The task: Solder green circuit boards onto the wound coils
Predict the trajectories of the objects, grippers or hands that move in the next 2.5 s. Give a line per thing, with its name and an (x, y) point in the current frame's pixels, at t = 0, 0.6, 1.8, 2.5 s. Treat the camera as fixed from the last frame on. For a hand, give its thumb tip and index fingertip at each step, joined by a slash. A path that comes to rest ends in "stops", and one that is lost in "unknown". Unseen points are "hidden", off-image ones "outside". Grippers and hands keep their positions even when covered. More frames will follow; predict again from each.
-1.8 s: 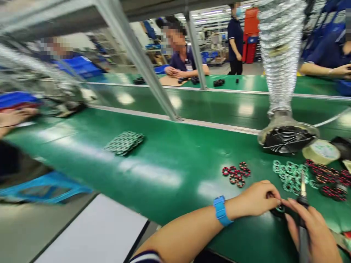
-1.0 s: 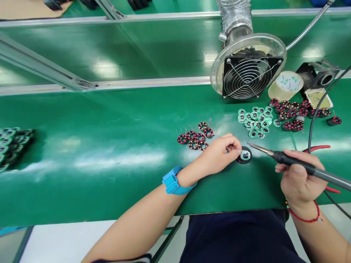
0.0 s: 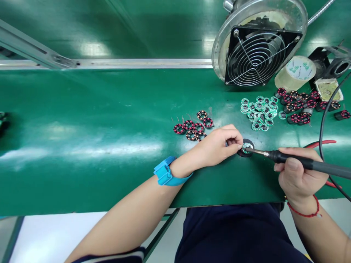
soldering iron: (301, 161) outside outside outside
right hand: (286, 160)/(280, 152) (315, 114)/(321, 98) outside/(350, 79) (244, 152)/(240, 147)

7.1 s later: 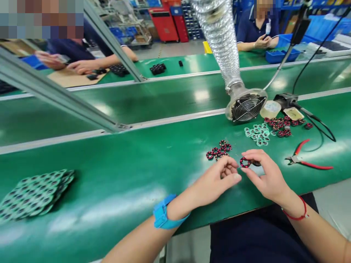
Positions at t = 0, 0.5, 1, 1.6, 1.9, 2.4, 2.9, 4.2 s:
red-handled cutting pliers: (301, 158) (301, 158) (301, 158) (301, 158) (301, 158) (301, 158) (298, 155) (294, 177)
red wound coil: (245, 162) (248, 174) (289, 173) (281, 176) (281, 176) (284, 169) (267, 180) (268, 184)
left hand: (240, 176)/(237, 170) (247, 177)/(245, 182) (291, 175)/(282, 176) (271, 169)/(264, 178) (275, 165)/(267, 169) (276, 169)/(270, 168) (269, 171)/(274, 180) (281, 177)/(285, 186)
right hand: (244, 169)/(243, 161) (246, 180)/(243, 169) (285, 177)/(287, 166) (278, 179)/(281, 168) (277, 180)/(283, 166) (276, 174)/(288, 160) (296, 162)/(293, 144) (294, 177)/(285, 170)

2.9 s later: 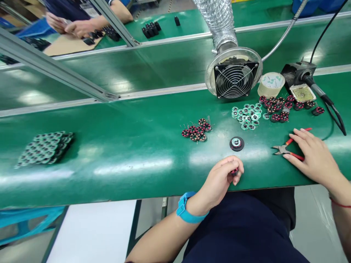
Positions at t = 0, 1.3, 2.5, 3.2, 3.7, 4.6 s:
red-handled cutting pliers: (290, 148) (271, 174) (271, 178) (268, 178) (268, 181) (284, 141)
red wound coil: (234, 172) (233, 176) (241, 196) hidden hidden (213, 144)
left hand: (240, 163)/(242, 173) (249, 172)/(252, 183) (253, 184)/(263, 205) (254, 189)/(264, 210) (254, 192)/(262, 216) (218, 148)/(217, 142)
right hand: (285, 156)/(289, 135) (273, 173)/(264, 164) (273, 177)/(261, 168) (271, 177)/(260, 168) (270, 179)/(261, 172) (335, 96)/(340, 90)

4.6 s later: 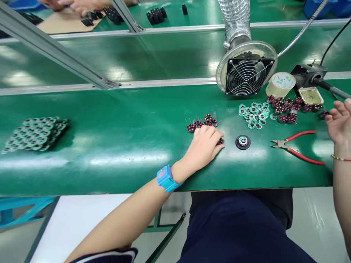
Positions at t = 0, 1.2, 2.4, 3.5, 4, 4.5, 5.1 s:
soldering iron: (332, 89) (253, 149) (264, 149) (272, 143) (269, 143) (253, 146) (251, 149)
red wound coil: (219, 140) (206, 137) stops
left hand: (223, 145)/(222, 139) (235, 141)/(235, 145) (234, 140)/(236, 144) (234, 140)/(236, 144) (234, 140)/(236, 143) (234, 139)/(236, 143) (235, 147)/(237, 146)
right hand: (344, 102)/(348, 96) (244, 147)/(239, 135) (253, 148)/(249, 130) (271, 146)/(270, 141) (270, 146)/(269, 139) (245, 147)/(237, 131) (240, 147)/(239, 134)

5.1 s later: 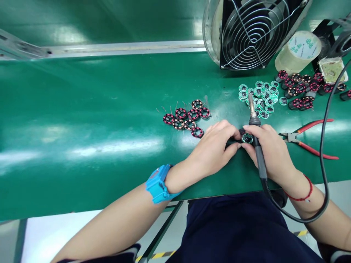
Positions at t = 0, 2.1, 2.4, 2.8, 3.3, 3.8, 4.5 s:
soldering iron: (258, 148) (295, 153) (297, 141) (265, 149) (276, 145) (281, 149) (268, 146)
green ring circuit board: (247, 137) (248, 137) (248, 138) (250, 138) (257, 138) (258, 144) (242, 135)
left hand: (236, 144)/(238, 144) (235, 137)/(237, 143) (235, 137)/(237, 142) (239, 141)/(243, 138) (246, 142)/(249, 141) (251, 140)/(257, 132) (239, 132)/(240, 121)
right hand: (243, 144)/(242, 128) (287, 159)/(281, 146) (279, 144)/(292, 118) (247, 145)/(246, 125) (255, 145)/(261, 123) (257, 150)/(267, 131) (247, 150)/(252, 130)

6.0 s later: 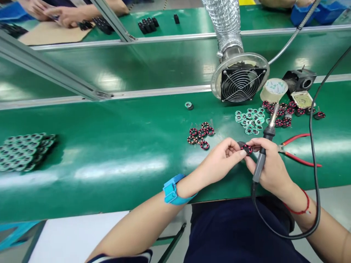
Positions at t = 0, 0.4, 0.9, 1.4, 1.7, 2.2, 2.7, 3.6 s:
soldering iron: (264, 150) (262, 146) (260, 140) (251, 145) (274, 141) (263, 148) (269, 141) (254, 146)
red wound coil: (247, 149) (250, 144) (242, 146) (242, 146) (242, 146) (240, 147) (238, 148) (235, 149)
green ring circuit board: hidden hidden hidden (245, 135) (255, 138) (246, 146) (252, 141) (239, 147)
left hand: (246, 154)/(240, 155) (222, 146)/(219, 152) (238, 118)/(239, 116) (253, 126)/(245, 122) (254, 142)/(247, 136) (242, 143)/(240, 137) (241, 151)/(239, 147) (231, 146)/(233, 148)
right hand: (246, 157)/(250, 141) (248, 150)/(248, 134) (246, 146)/(248, 129) (240, 142)/(240, 126) (251, 146)/(259, 131) (246, 153)/(246, 142) (251, 148)/(259, 127) (242, 154)/(243, 134)

